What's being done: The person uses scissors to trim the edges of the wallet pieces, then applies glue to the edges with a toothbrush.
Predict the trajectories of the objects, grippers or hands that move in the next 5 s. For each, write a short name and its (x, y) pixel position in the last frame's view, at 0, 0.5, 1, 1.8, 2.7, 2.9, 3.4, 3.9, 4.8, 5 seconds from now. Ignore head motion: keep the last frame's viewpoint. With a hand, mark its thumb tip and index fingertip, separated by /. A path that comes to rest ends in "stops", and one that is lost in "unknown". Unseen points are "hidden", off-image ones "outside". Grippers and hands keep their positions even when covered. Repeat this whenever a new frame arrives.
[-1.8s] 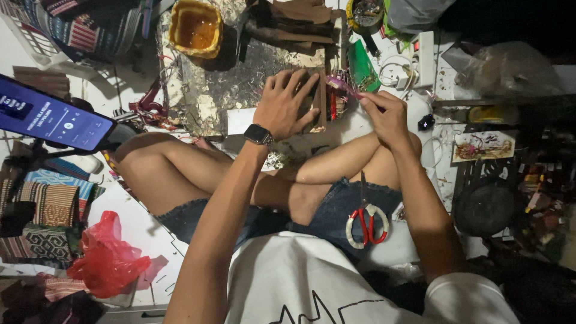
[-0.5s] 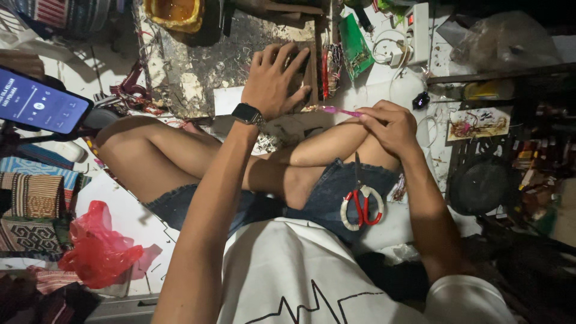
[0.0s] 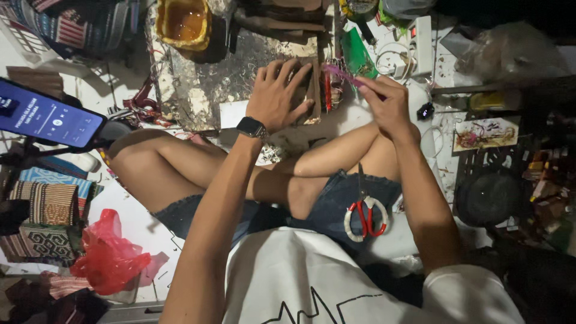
pink toothbrush: (348, 78) (347, 68) (347, 68) (348, 88) (348, 97) (347, 102) (346, 117) (348, 120) (348, 110) (344, 92)
right hand: (362, 86)/(358, 77) (361, 77)/(357, 68) (360, 81)/(356, 70) (366, 91)/(360, 85) (363, 100)/(359, 95) (362, 106)/(356, 99) (363, 119)/(358, 113) (364, 122)/(359, 116) (362, 113)/(356, 106) (359, 98)/(355, 89)

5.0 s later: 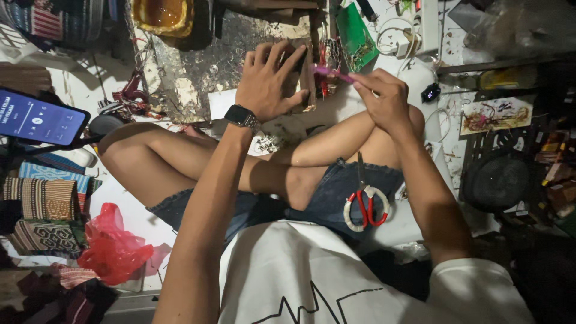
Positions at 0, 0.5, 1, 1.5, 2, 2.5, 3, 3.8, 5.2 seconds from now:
pink toothbrush: (340, 76) (341, 108) (338, 56) (343, 85) (344, 99) (346, 117) (395, 99) (398, 91) (400, 90)
brown leather strip: (308, 76) (308, 76) (308, 76) (308, 76) (308, 76) (308, 76) (305, 71) (302, 64) (87, 252)
left hand: (307, 89)/(303, 46) (307, 91)/(303, 46) (307, 90)/(301, 44) (307, 91)/(301, 45) (306, 90)/(301, 44) (305, 90)/(302, 46) (277, 60)/(305, 33) (307, 58)/(301, 51) (87, 250)/(92, 234)
right hand: (356, 82)/(352, 72) (360, 110)/(353, 105) (354, 63)/(351, 53) (358, 89)/(353, 80) (361, 102)/(353, 96) (363, 116)/(355, 112) (404, 110)/(399, 99) (406, 106)/(405, 95) (402, 102)/(398, 92)

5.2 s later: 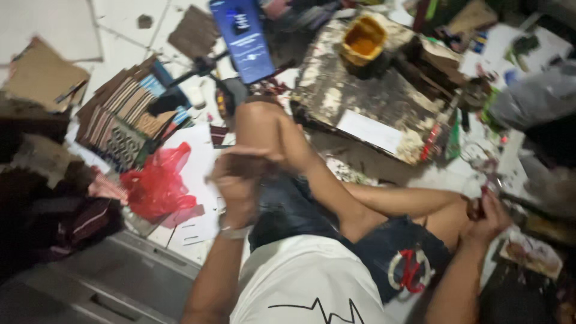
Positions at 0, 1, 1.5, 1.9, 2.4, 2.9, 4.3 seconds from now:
pink toothbrush: (488, 187) hidden hidden hidden (494, 191) (473, 169) (473, 179)
brown leather strip: (249, 162) (185, 56) stops
left hand: (254, 160)/(258, 152) (180, 50)/(177, 52) (177, 46)/(172, 49) (178, 50)/(174, 52) (92, 121)/(119, 124) (273, 136)/(270, 159) (329, 106)/(324, 116)

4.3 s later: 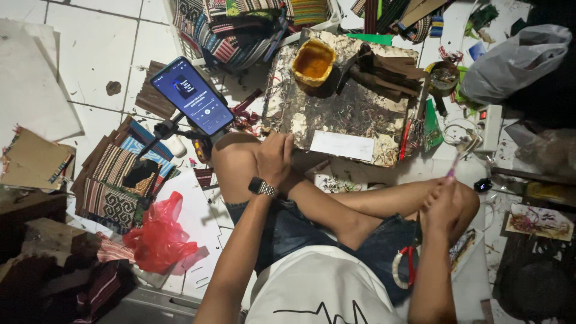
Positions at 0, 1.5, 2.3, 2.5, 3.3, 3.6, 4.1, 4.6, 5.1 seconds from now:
pink toothbrush: (453, 169) (511, 177) (510, 191) (488, 185) (402, 189) (392, 186) (389, 181) (382, 182) (377, 187)
brown leather strip: hidden hidden (398, 79) (406, 107) (366, 183) (366, 190) (372, 194) (361, 189) (357, 190)
left hand: (292, 135)/(290, 144) (338, 65)/(334, 62) (382, 51)/(381, 46) (386, 107)/(388, 100) (361, 179)/(359, 164) (361, 183)/(360, 178) (369, 195)/(370, 190) (367, 195)/(366, 178) (353, 178)/(353, 170)
right hand: (452, 178)/(441, 181) (504, 190)/(490, 187) (493, 191)/(493, 189) (474, 187)/(470, 189) (374, 200)/(384, 199) (371, 199)/(385, 208) (373, 196)/(384, 205) (367, 202)/(377, 207) (358, 203)/(370, 209)

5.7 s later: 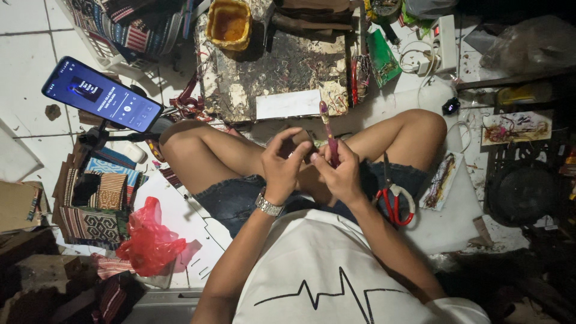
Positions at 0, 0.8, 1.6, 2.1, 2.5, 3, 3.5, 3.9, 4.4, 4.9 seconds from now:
pink toothbrush: (329, 134) (335, 131) (341, 129) (341, 130) (327, 128) (327, 129) (348, 128) (364, 93) (361, 85) (359, 85)
brown leather strip: (308, 149) (311, 147) (310, 145) (310, 147) (310, 147) (289, 131) (319, 131) (340, 85) (343, 76) (344, 75)
left hand: (308, 142)/(298, 128) (315, 152)/(312, 141) (308, 150)/(298, 132) (307, 147)/(303, 135) (301, 148)/(307, 133) (308, 139)/(305, 143) (312, 105)/(310, 102) (339, 62)/(337, 63) (338, 54)/(336, 49) (343, 81)/(342, 54)
right hand: (316, 155)/(327, 161) (318, 150)/(329, 158) (320, 152)/(334, 154) (315, 152)/(332, 156) (320, 149)/(323, 141) (324, 151)/(319, 142) (328, 146)/(336, 135) (343, 109)/(351, 100) (349, 100)/(356, 88) (346, 102)/(355, 88)

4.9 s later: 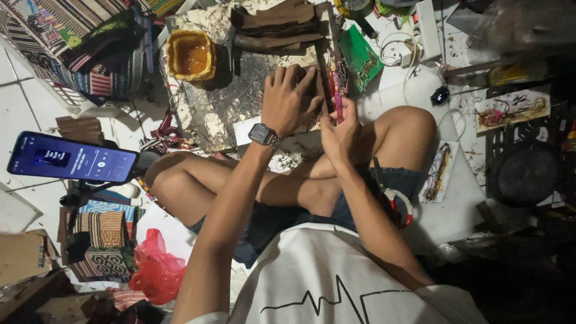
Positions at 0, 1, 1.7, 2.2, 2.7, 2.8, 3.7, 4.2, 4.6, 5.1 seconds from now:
pink toothbrush: (337, 97) (347, 100) (340, 45) (342, 81) (386, 112) (393, 110) (229, 72) (211, 54) (207, 57) (243, 38)
left hand: (319, 97)/(314, 71) (321, 111)/(314, 69) (324, 110)/(311, 68) (323, 117)/(309, 68) (325, 113)/(307, 67) (318, 110)/(315, 77) (308, 103)/(306, 94) (306, 104)/(305, 94) (311, 110)/(312, 100) (315, 111)/(313, 82)
right hand: (327, 116)/(334, 101) (328, 115)/(341, 106) (318, 64)/(338, 56) (323, 106)/(345, 87) (370, 129)/(376, 121) (377, 130)/(385, 120) (256, 87)/(241, 73) (229, 71)/(219, 60) (225, 71)/(221, 66) (275, 46)/(259, 38)

